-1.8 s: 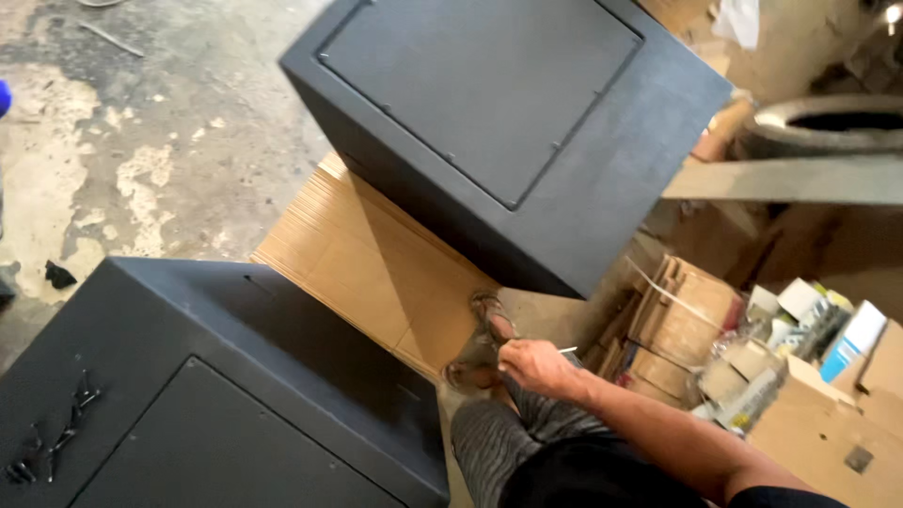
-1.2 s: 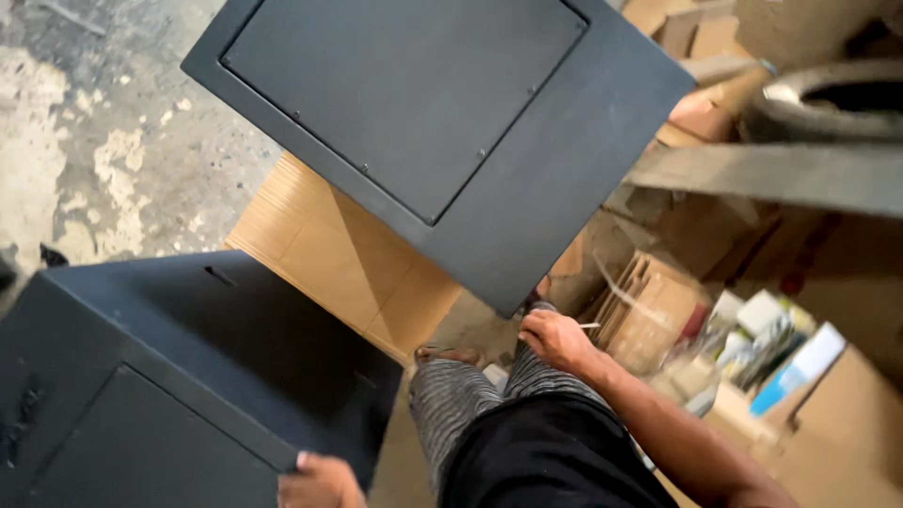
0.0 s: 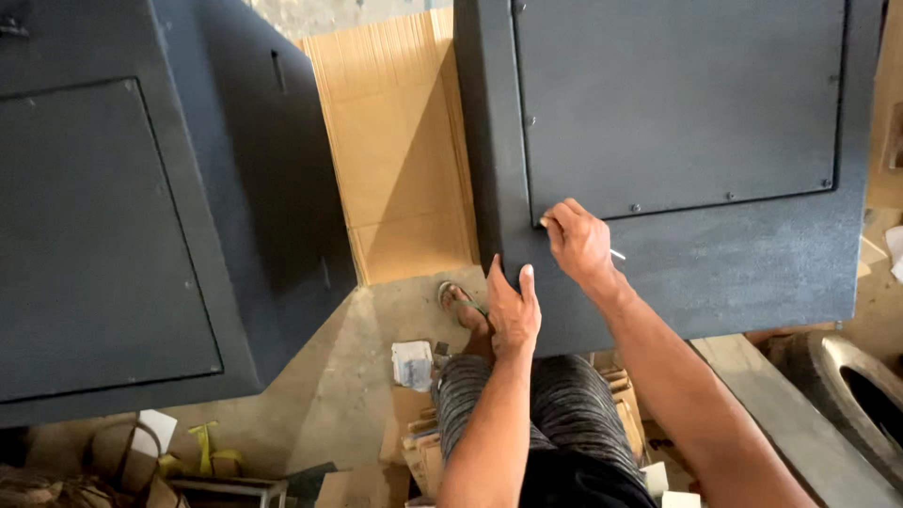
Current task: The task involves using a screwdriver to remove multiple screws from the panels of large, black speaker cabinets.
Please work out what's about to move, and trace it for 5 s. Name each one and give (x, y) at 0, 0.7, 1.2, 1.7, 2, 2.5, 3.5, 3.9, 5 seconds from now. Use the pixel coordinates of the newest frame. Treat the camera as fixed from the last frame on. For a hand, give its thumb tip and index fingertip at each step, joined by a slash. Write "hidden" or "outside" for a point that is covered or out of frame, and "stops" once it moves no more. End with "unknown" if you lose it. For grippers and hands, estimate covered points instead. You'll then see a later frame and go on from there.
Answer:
silver hex key: (610, 251) (543, 224) (549, 220) (556, 216) (564, 187) (554, 237) (529, 166) (489, 229) (575, 183)
left hand: (526, 272)/(496, 258) (560, 303)/(495, 267) (569, 308)/(494, 265) (568, 305)/(494, 262) (567, 306)/(495, 264) (558, 321)/(495, 289) stops
right hand: (548, 224)/(549, 225) (543, 227)/(546, 232) (539, 228)/(550, 227) (557, 216)/(566, 205) (559, 195)/(582, 147) (570, 287)/(568, 279) (548, 225)/(550, 213) (518, 257)/(534, 245) (531, 253)/(549, 239)

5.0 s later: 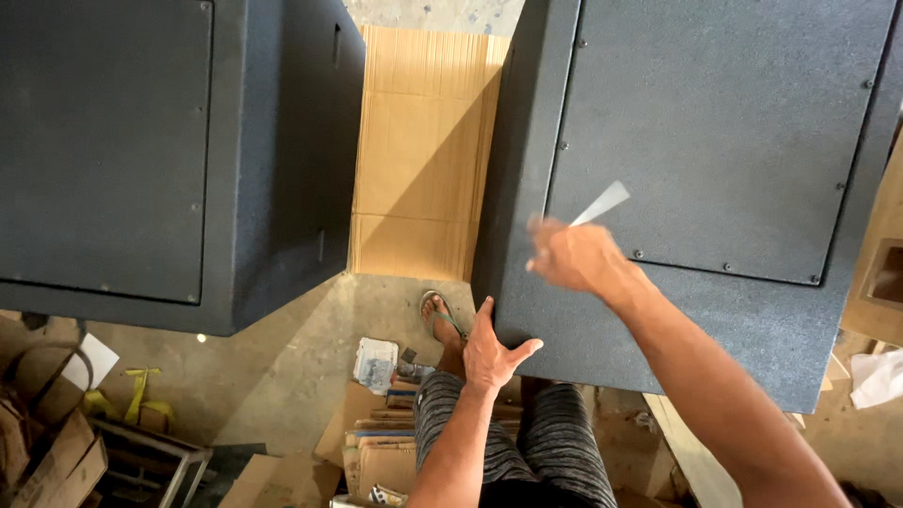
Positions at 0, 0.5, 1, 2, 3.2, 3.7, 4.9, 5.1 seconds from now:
silver hex key: (593, 210) (532, 233) hidden hidden (686, 309) (653, 270) (686, 238) (588, 262)
black screw: hidden (556, 237) (569, 238) (628, 334) stops
left hand: (539, 344)/(490, 300) (539, 345)/(489, 302) (539, 343)/(490, 300) (537, 343)/(487, 302) (537, 342)/(487, 302) (517, 311)/(488, 306) stops
right hand: (535, 265)/(555, 257) (537, 264)/(569, 277) (543, 251)/(568, 250) (629, 283)/(634, 275) (634, 259)/(639, 262) (669, 283)/(675, 285) (657, 294)/(658, 291) (624, 266)/(630, 267)

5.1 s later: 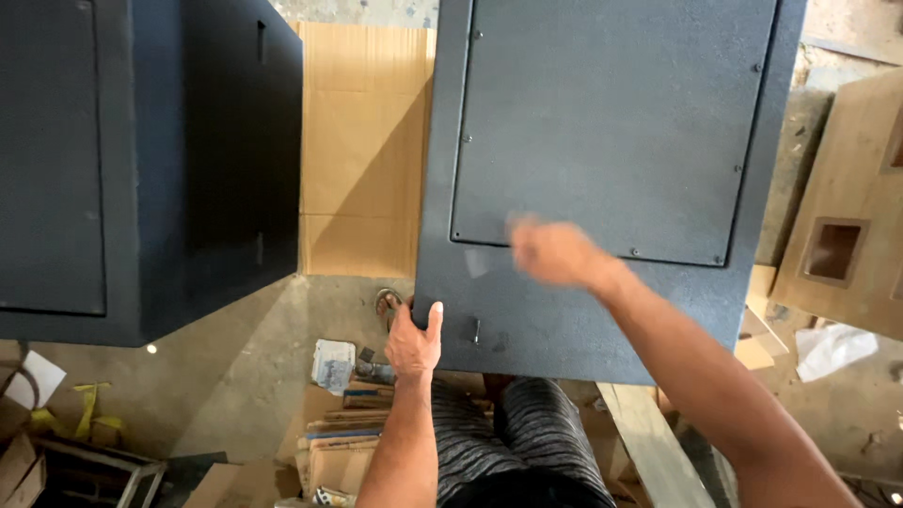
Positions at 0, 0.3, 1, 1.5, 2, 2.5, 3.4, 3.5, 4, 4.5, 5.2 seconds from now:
silver hex key: (497, 255) (517, 214) (578, 275) (514, 211) (557, 251) (540, 198) (554, 199) (506, 256) (615, 240) (555, 294) (648, 255)
black screw: (548, 243) (545, 242) (553, 242) (551, 243) (549, 245) (551, 243) (552, 243) (548, 246) (544, 273) (541, 300) (539, 296)
right hand: (529, 258)/(538, 258) (546, 250)/(553, 244) (574, 239)/(583, 238) (541, 266)/(540, 245) (566, 280)/(566, 279) (574, 261)/(577, 221) (572, 270)/(592, 268) (550, 251)/(579, 240) (554, 256)/(557, 257) (553, 300)/(546, 296) (646, 257)/(647, 256)

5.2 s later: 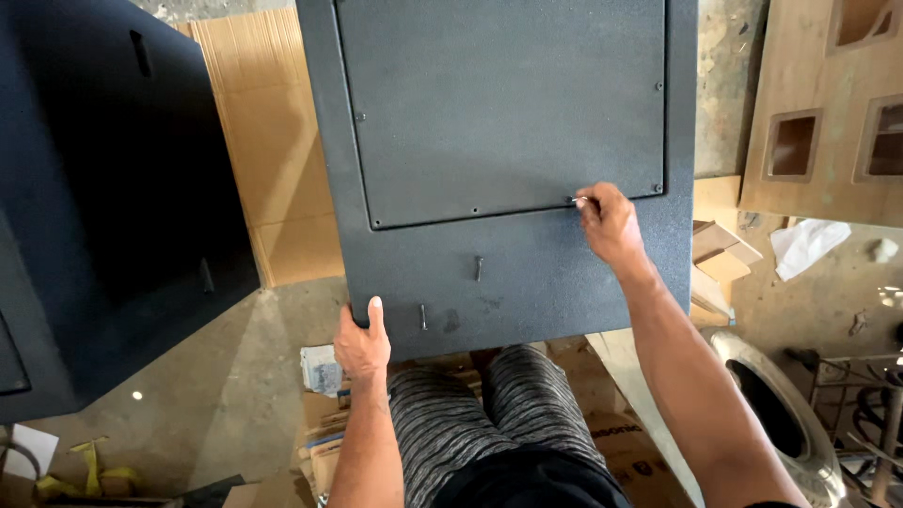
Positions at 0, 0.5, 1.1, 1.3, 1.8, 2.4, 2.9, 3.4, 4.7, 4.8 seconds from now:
silver hex key: (581, 200) (578, 201) (610, 235) (622, 247) (578, 200) (591, 193) (613, 173) (591, 216) (584, 148) (562, 152)
right hand: (579, 204)/(580, 202) (575, 200)/(576, 202) (575, 204)/(575, 208) (573, 202)/(577, 209) (574, 206)/(574, 206) (600, 184)/(605, 158) (617, 160)/(660, 147) (581, 257)/(590, 264) (597, 223)/(610, 220) (586, 211)/(600, 212)

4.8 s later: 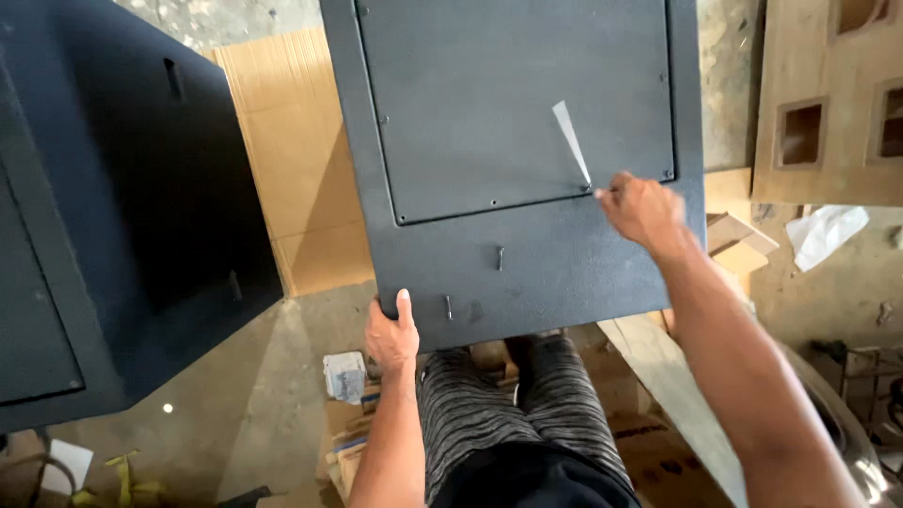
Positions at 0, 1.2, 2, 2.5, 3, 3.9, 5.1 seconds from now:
silver hex key: (573, 143) (600, 142) (623, 148) (571, 242) (589, 229) (565, 250) (678, 174)
black screw: (586, 188) (589, 189) (580, 194) hidden hidden (522, 257) (522, 257)
left hand: (401, 294)/(380, 299) (431, 348)/(426, 353) (429, 344)/(427, 352) (428, 344)/(425, 353) (431, 343)/(429, 351) (432, 343)/(429, 350) (478, 331)/(468, 348)
right hand: (600, 197)/(613, 198) (638, 196)/(630, 185) (578, 185)/(605, 171) (581, 206)/(584, 212) (591, 201)/(597, 192) (594, 239)/(595, 235) (676, 177)/(674, 173)

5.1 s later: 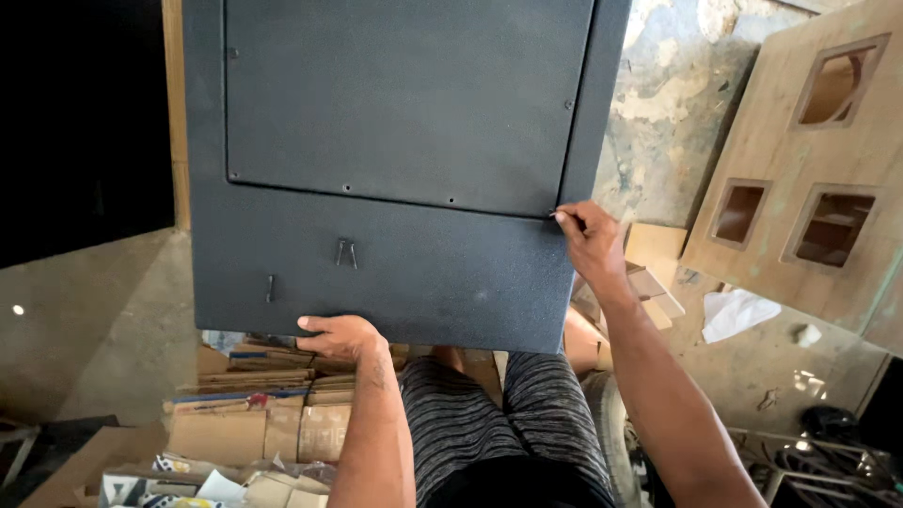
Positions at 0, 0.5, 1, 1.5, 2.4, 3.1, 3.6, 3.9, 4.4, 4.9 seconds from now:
silver hex key: (560, 214) (598, 278) hidden hidden (517, 193) (498, 213) (550, 209) (580, 207) (536, 163) (571, 219)
right hand: (557, 217)/(556, 212) (559, 215)/(555, 218) (556, 217)/(552, 219) (552, 216)/(551, 219) (600, 214)/(608, 207) (546, 250)/(560, 250) (549, 227)/(578, 228) (571, 215)/(581, 201) (550, 234)/(555, 227) (566, 254)/(572, 252)

